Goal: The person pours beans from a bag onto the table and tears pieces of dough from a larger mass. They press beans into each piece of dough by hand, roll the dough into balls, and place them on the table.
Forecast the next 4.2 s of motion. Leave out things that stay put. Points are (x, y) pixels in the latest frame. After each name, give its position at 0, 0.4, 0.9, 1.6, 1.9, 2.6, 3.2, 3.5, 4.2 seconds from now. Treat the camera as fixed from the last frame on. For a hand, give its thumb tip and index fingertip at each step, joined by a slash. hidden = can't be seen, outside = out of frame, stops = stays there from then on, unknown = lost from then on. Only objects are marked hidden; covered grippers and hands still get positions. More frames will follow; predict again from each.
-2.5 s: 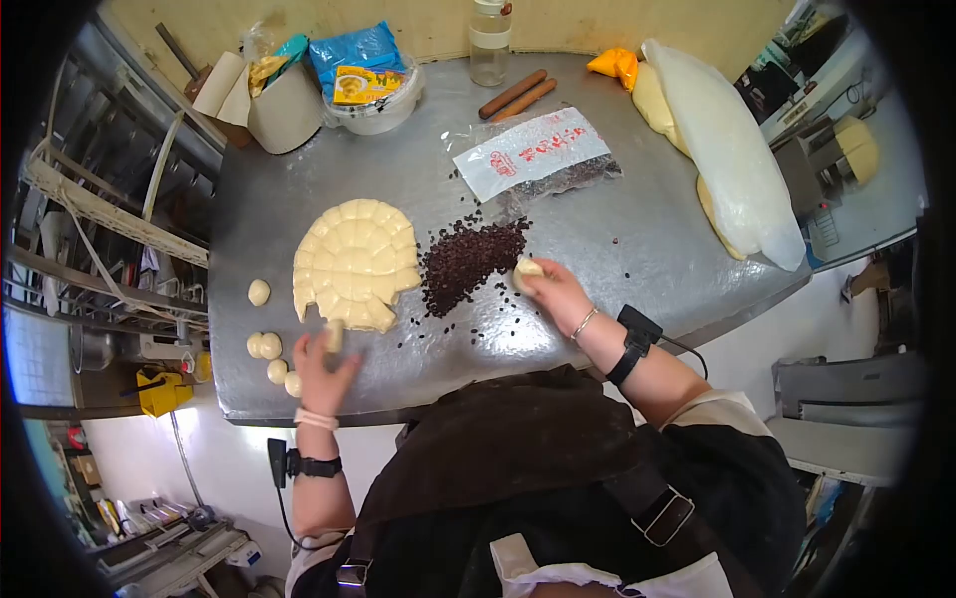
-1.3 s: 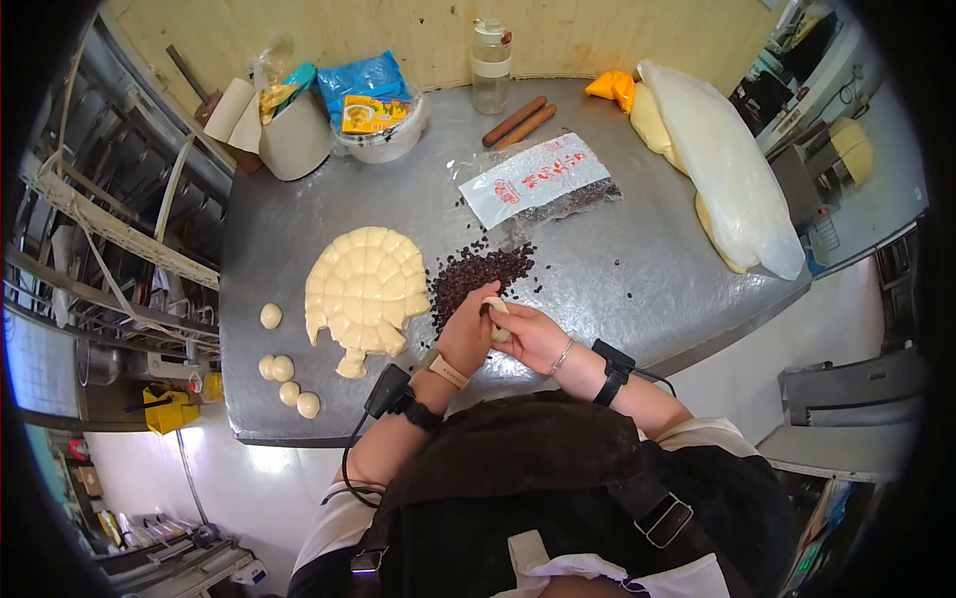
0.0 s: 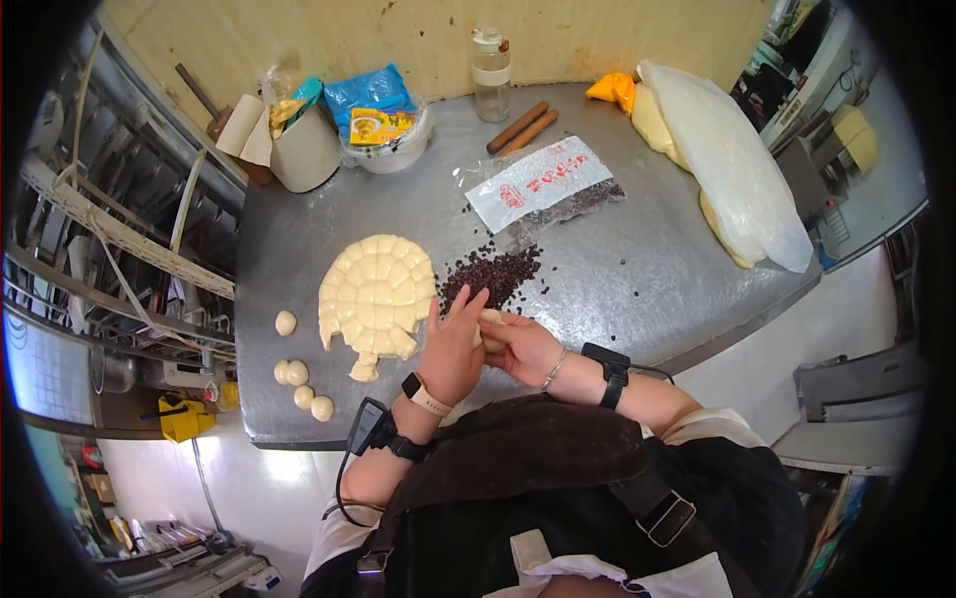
small pale dough piece: (488, 327) (472, 338) (478, 339) (512, 326) (494, 346) (294, 353) (305, 352) stops
small pale dough piece: (364, 368) (364, 368) (364, 368) (364, 368) (364, 368) (364, 368) (478, 364) (476, 354) (527, 298)
left hand: (474, 338)/(486, 299) (472, 340)/(468, 305) (495, 338)/(489, 299) (505, 331)/(505, 288) (492, 350)/(480, 317) (322, 359)/(306, 345) (485, 372)/(470, 348) (484, 363)/(475, 347) (494, 376)/(461, 328)
right hand: (484, 322)/(469, 316) (486, 332)/(458, 321) (484, 324)/(473, 296) (502, 295)/(489, 298) (481, 320)/(477, 326) (530, 318)/(516, 305) (488, 352)/(473, 353) (491, 355)/(476, 333) (535, 277)/(526, 283)

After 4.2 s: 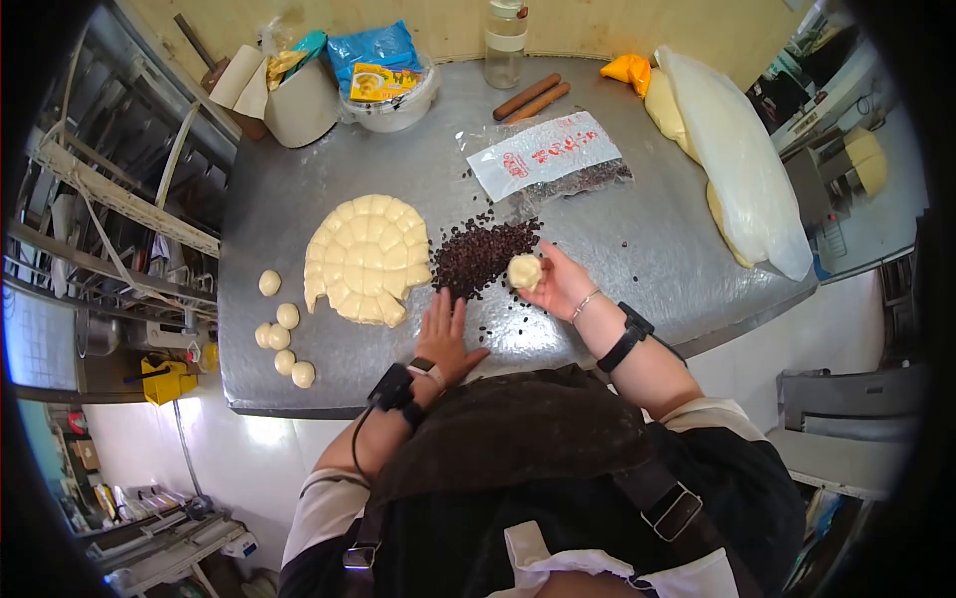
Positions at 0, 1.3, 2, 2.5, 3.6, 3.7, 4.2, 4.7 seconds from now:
small pale dough piece: (524, 272) (498, 284) (482, 289) (477, 288) (468, 319) (468, 318) (467, 313) (451, 307)
left hand: (484, 350)/(453, 298) (489, 283)/(496, 269) (478, 297)/(481, 251) (479, 293)/(471, 258) (485, 317)/(493, 274) (480, 308)/(493, 287) (448, 285)/(458, 237) (447, 292)/(457, 272)
right hand: (536, 251)/(525, 256) (504, 277)/(493, 273) (493, 281)/(473, 283) (489, 283)/(471, 273) (476, 292)/(456, 317) (474, 295)/(454, 311) (480, 295)/(459, 296) (470, 292)/(440, 300)

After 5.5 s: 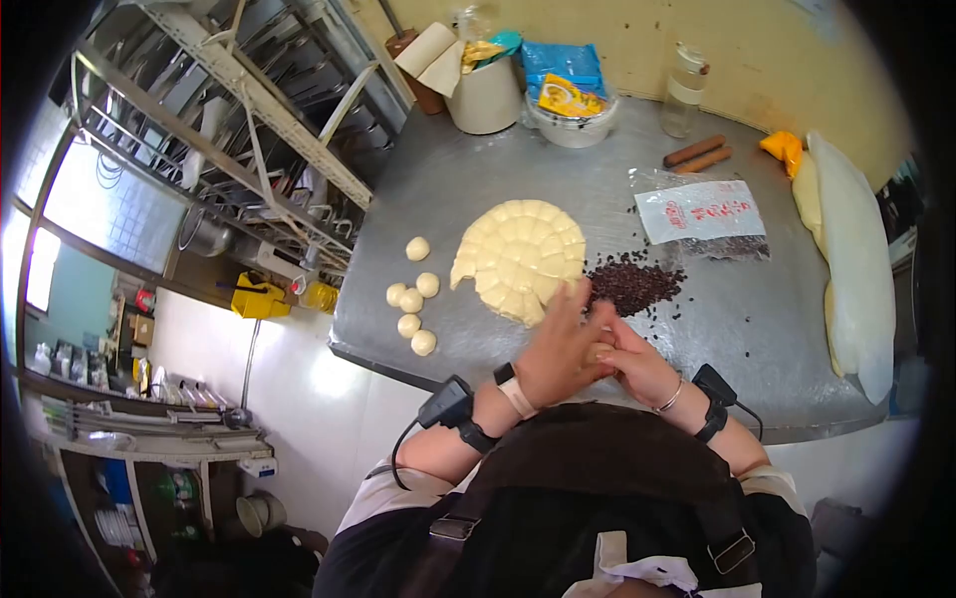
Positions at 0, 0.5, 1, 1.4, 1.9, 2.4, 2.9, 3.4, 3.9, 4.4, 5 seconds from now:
small pale dough piece: (600, 353) (494, 302) (415, 265) stops
small pale dough piece: hidden hidden (462, 279) (578, 342) (627, 352) (676, 293) (669, 322) (671, 316) (674, 316) (681, 330) (683, 342)
left hand: (604, 351)/(597, 304) (429, 259)/(414, 248) (455, 281)/(451, 280) (553, 352)/(550, 308) (603, 351)/(605, 349) (586, 343)/(585, 337) (649, 310)/(655, 303) (651, 318)/(664, 284) (642, 313)/(652, 269) (645, 329)/(665, 296) (654, 319)/(679, 305)
right hand: (601, 347)/(590, 313) (639, 339)/(644, 305) (654, 336)/(643, 320) (585, 341)/(564, 352) (622, 355)/(616, 339) (675, 301)/(671, 294) (672, 314)/(661, 303) (664, 310)/(648, 302) (653, 305)/(635, 292) (670, 301)/(638, 286) (647, 325)/(629, 320)

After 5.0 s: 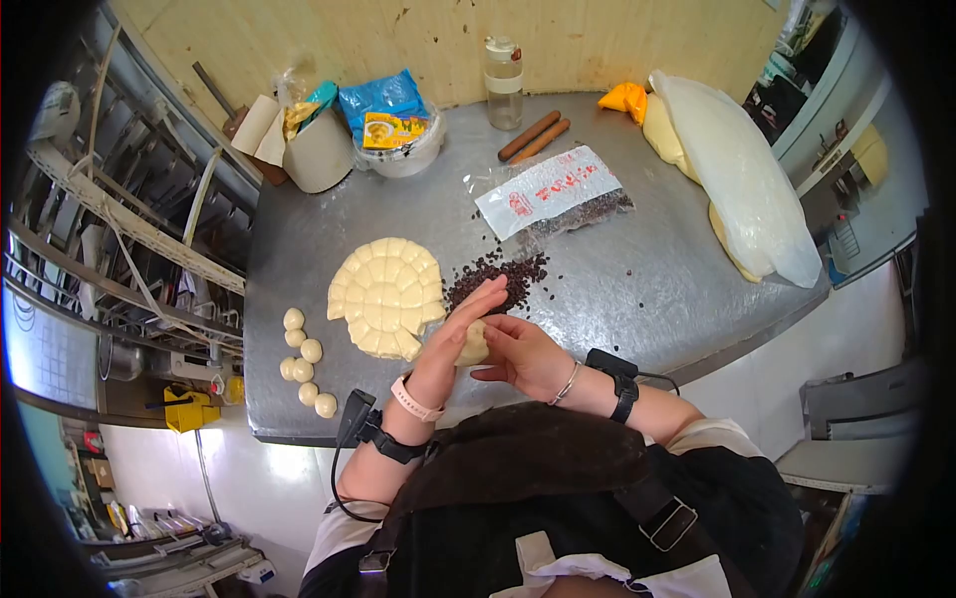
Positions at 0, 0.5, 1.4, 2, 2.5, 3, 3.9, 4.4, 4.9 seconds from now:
small pale dough piece: (474, 344) (466, 340) (398, 361) (362, 406) (351, 407) (334, 377) (345, 389) stops
small pale dough piece: hidden hidden hidden hidden hidden hidden (441, 396) (467, 369) (471, 360)
plastic bean bag with white label: (553, 196) (553, 196) (552, 194) (594, 133) (582, 128) (550, 121) stops
left hand: (475, 323)/(502, 299) (454, 323)/(456, 286) (406, 365)/(403, 351) (362, 404)/(358, 392) (349, 402)/(346, 394) (354, 383)/(333, 366) (437, 399)/(434, 382) (462, 367)/(459, 344) (482, 364)/(476, 353)
right hand: (487, 327)/(472, 327) (480, 333)/(466, 329) (525, 258)/(522, 223) (623, 77)/(616, 93) (598, 49)/(587, 56) (424, 320)/(417, 311) (458, 398)/(441, 367) (484, 358)/(469, 354) (482, 355)/(467, 352)

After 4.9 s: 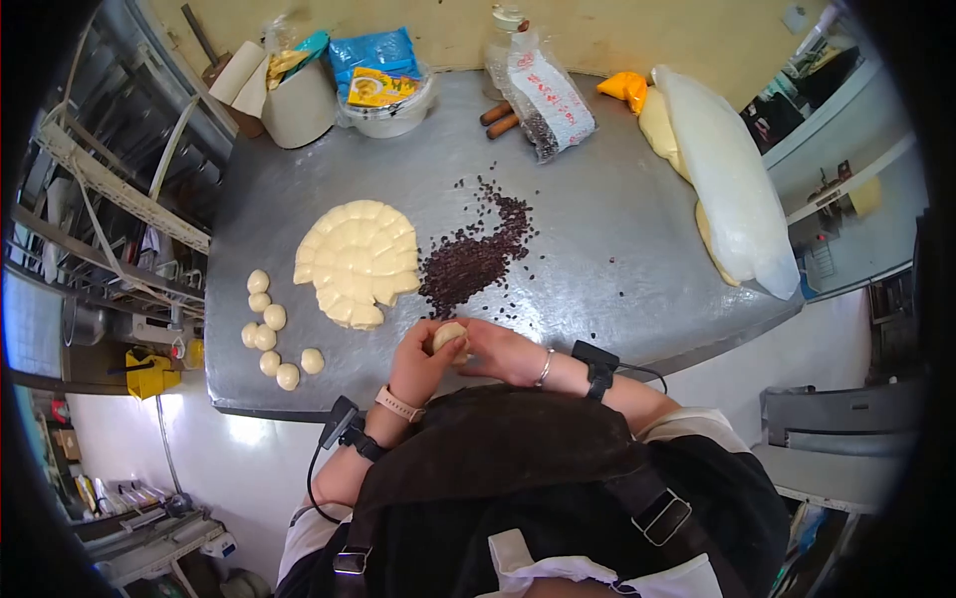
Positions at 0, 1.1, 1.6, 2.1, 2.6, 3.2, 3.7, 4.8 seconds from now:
small pale dough piece: (450, 339) (489, 290) (472, 302) (463, 305) (463, 309) (450, 324) (450, 331) (456, 343)
left hand: (461, 344)/(454, 331) (470, 297)/(478, 282) (466, 304)/(467, 268) (445, 294)/(459, 287) (457, 314)/(449, 270) (455, 326)/(455, 291) (430, 308)/(455, 307) (443, 354)/(439, 316)
right hand: (462, 335)/(445, 330) (500, 286)/(485, 282) (477, 298)/(465, 295) (478, 291)/(447, 289) (475, 304)/(453, 290) (471, 294)/(429, 317) (452, 309)/(438, 312) (448, 359)/(432, 292)

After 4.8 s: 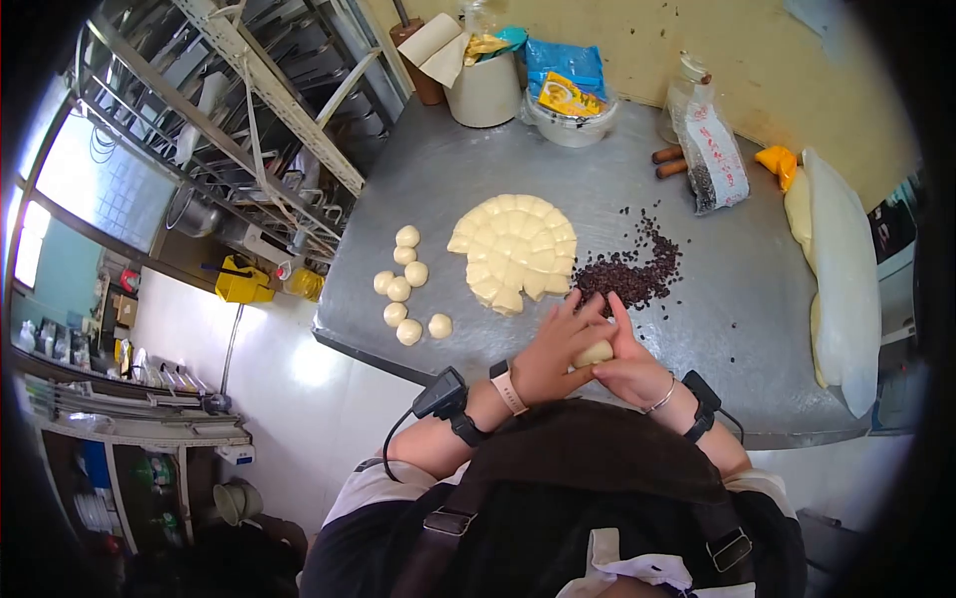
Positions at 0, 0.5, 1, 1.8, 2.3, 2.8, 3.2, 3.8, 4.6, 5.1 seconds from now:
small pale dough piece: (593, 353) (432, 286) stops
small pale dough piece: hidden hidden (517, 325) (540, 360) (679, 272) (649, 298) (628, 306) (630, 314) (612, 324) (618, 329)
left hand: (590, 356)/(602, 322) (496, 313)/(490, 282) (513, 327)/(521, 328) (494, 295)/(509, 303) (531, 327)/(530, 355) (602, 310)/(607, 298) (615, 305)/(632, 279) (618, 316)/(639, 286) (612, 309)/(622, 285) (641, 317)/(653, 303)
right hand: (598, 361)/(599, 298) (637, 353)/(642, 315) (616, 361)/(603, 342) (535, 364)/(526, 369) (681, 286)/(680, 276) (662, 291)/(650, 275) (631, 309)/(620, 292) (625, 315)/(612, 301) (633, 321)/(608, 321) (630, 316)/(615, 315)

